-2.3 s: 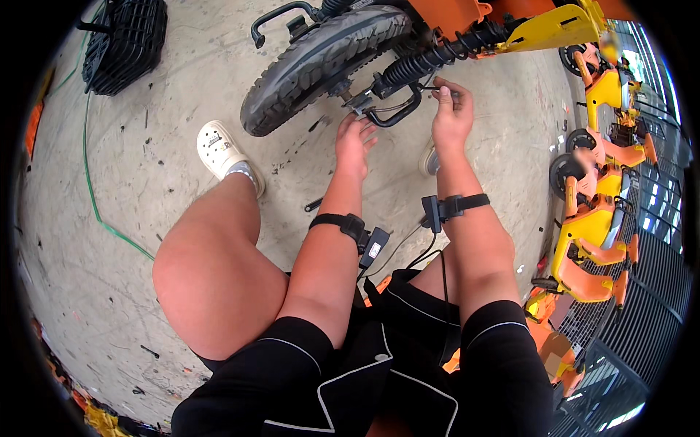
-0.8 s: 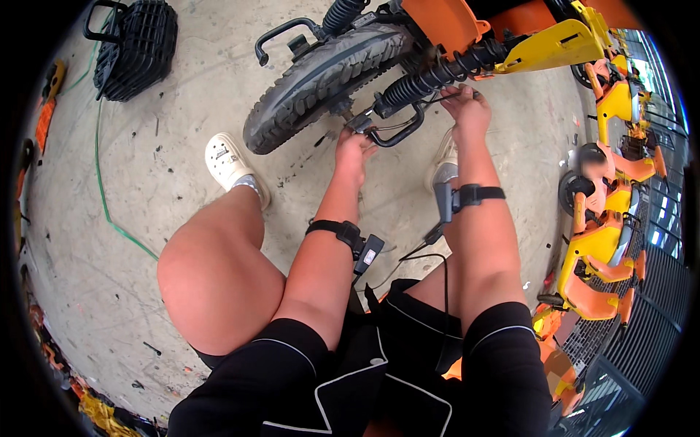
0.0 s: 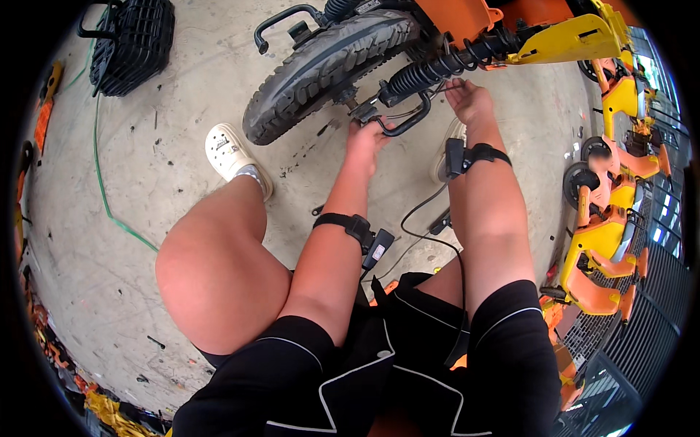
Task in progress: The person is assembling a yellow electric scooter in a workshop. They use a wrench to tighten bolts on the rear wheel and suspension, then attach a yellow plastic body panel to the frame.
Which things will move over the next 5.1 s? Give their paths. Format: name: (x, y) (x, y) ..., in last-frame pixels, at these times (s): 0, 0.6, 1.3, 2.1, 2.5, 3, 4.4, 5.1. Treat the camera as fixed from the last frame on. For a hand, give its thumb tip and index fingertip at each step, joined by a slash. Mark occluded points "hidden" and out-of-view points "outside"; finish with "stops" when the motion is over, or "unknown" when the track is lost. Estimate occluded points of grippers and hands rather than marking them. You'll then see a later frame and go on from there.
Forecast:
metal ring wrench: (446, 90) (429, 157) (450, 132) (408, 123) (402, 121) (406, 109) (400, 103) (402, 97)
left hand: (381, 124)/(376, 114) (392, 124)/(392, 125) (383, 122)/(382, 125) (382, 121)/(382, 125) (387, 137)/(375, 146) (584, 30)/(577, 11) unknown
right hand: (467, 81)/(459, 79) (435, 124)/(430, 125) (464, 120)/(452, 126) (412, 123)/(416, 117) (409, 126)/(418, 117) (401, 116)/(414, 106) (393, 108)/(406, 102) (397, 103)/(403, 97)

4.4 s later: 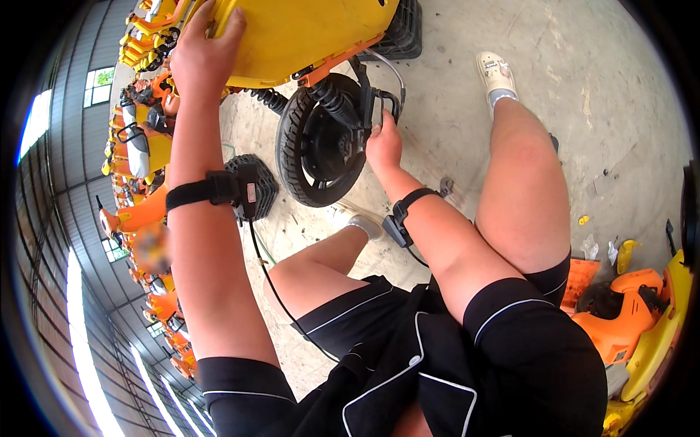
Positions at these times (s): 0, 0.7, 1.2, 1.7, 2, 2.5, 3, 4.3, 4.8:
metal ring wrench: (382, 116) (376, 112) (380, 114) (382, 107) (396, 112) (391, 112) (383, 110) (393, 114) (387, 118)
right hand: (379, 124)/(387, 109) (373, 120)/(381, 109) (372, 117)/(370, 115) (382, 105)/(376, 106) (391, 112)/(393, 109) (385, 117)/(388, 108) (379, 117)/(374, 117) (389, 113)/(388, 120) (382, 115)/(380, 124)

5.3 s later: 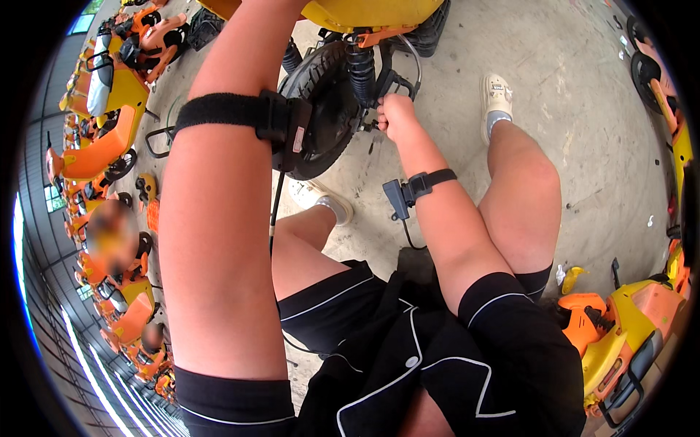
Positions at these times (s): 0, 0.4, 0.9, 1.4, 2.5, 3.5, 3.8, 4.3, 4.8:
metal ring wrench: (388, 101) (392, 92) (400, 108) (394, 104) (387, 102) (398, 103) (422, 84) (415, 120) (413, 123)
left hand: outside outside outside outside outside outside (205, 125)/(193, 113) (223, 124)/(218, 117) (212, 140)/(208, 133)
right hand: (385, 98)/(380, 100) (389, 88)/(385, 87) (396, 102)/(390, 102) (390, 102)/(384, 106) (383, 106)/(379, 111) (392, 99)/(387, 99) (417, 73)/(414, 72) (413, 101)/(407, 108) (411, 104)/(407, 109)

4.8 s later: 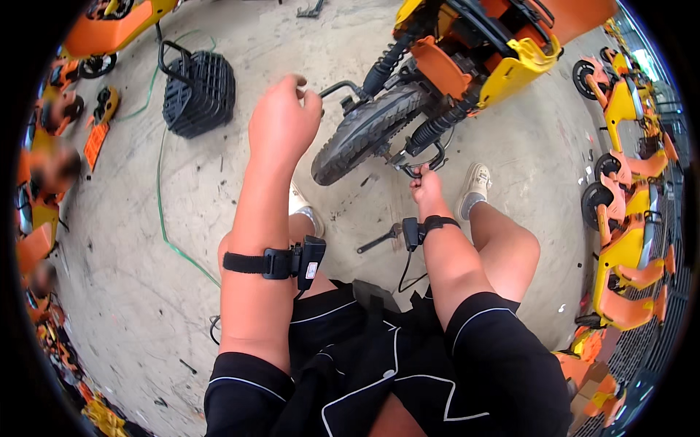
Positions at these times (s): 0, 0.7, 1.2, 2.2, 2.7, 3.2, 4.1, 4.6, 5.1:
metal ring wrench: (420, 178) (441, 187) (549, 156) (535, 112) (525, 88) (491, 68) (497, 71) (480, 68) (528, 144)
low black stool: (375, 296) (375, 296) (375, 296) (365, 291) (325, 274) (326, 267) (294, 203) (307, 202) (265, 200)
left hand: (310, 92)/(299, 81) (301, 113)/(294, 101) (126, 212)/(130, 194) (306, 288)/(297, 282) (196, 323)/(187, 313) (287, 264)/(282, 250) (103, 140)/(108, 117) (95, 130)/(103, 100) (171, 130)/(171, 122)
right hand: (426, 163)/(421, 165) (449, 174)/(441, 176) (548, 141)/(535, 130) unknown

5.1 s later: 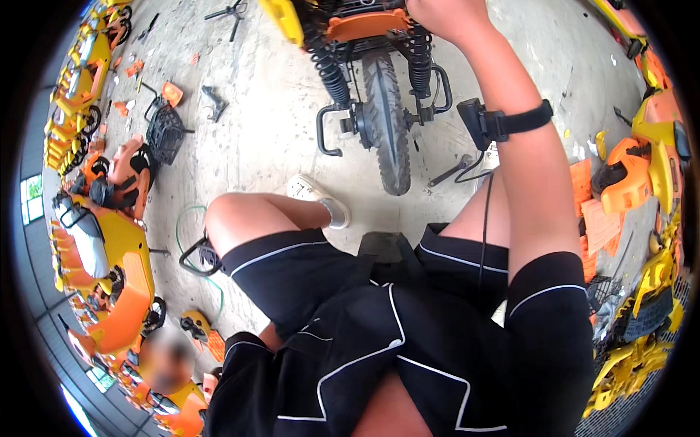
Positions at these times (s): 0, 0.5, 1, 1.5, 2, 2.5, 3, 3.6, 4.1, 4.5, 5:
metal ring wrench: (513, 23) (598, 65) (513, 96) (492, 100) (488, 74) (372, 83) (362, 110) (346, 93) (240, 96) (260, 100) (328, 125)
left hand: (269, 294)/(261, 291) (160, 226)/(156, 215) unknown
right hand: outside (581, 37)/(581, 17) (508, 93)/(506, 83) (472, 99)/(470, 97) (476, 72)/(472, 62) (362, 81)/(358, 83) (361, 117)/(356, 117) (345, 97)/(344, 102) (327, 111)/(328, 105) (346, 76)/(341, 76) (375, 59)/(372, 58)

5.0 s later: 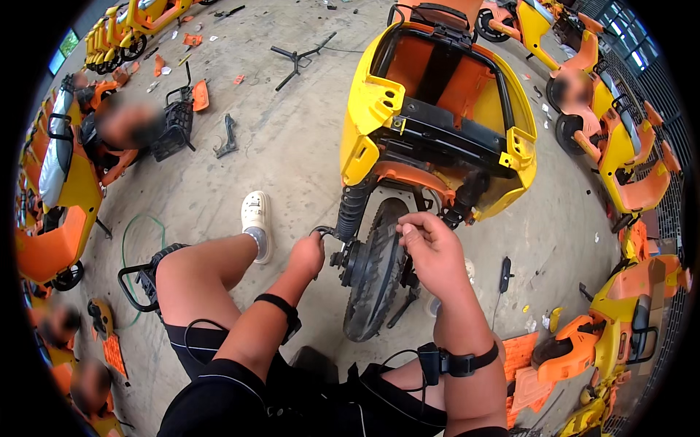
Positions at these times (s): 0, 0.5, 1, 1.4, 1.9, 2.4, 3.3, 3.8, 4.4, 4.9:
metal ring wrench: (319, 238) (319, 241) (315, 242) (315, 239) (319, 203) (316, 200) (313, 195) (312, 219) (313, 255) hidden
left hand: (322, 241)/(318, 242) (323, 244)/(318, 243) (321, 241)/(315, 253) (319, 240)/(312, 251) (325, 195)/(324, 204) (341, 193)/(337, 187) (321, 201)/(319, 194) (317, 221)/(314, 218) (308, 246)/(313, 242) (291, 291)/(289, 292)
right hand: (406, 228)/(403, 223) (404, 222)/(401, 216) (478, 210)/(529, 205) (468, 201)/(505, 180) (465, 197)/(501, 178) (471, 210)/(501, 185) (477, 203)/(505, 187) stops

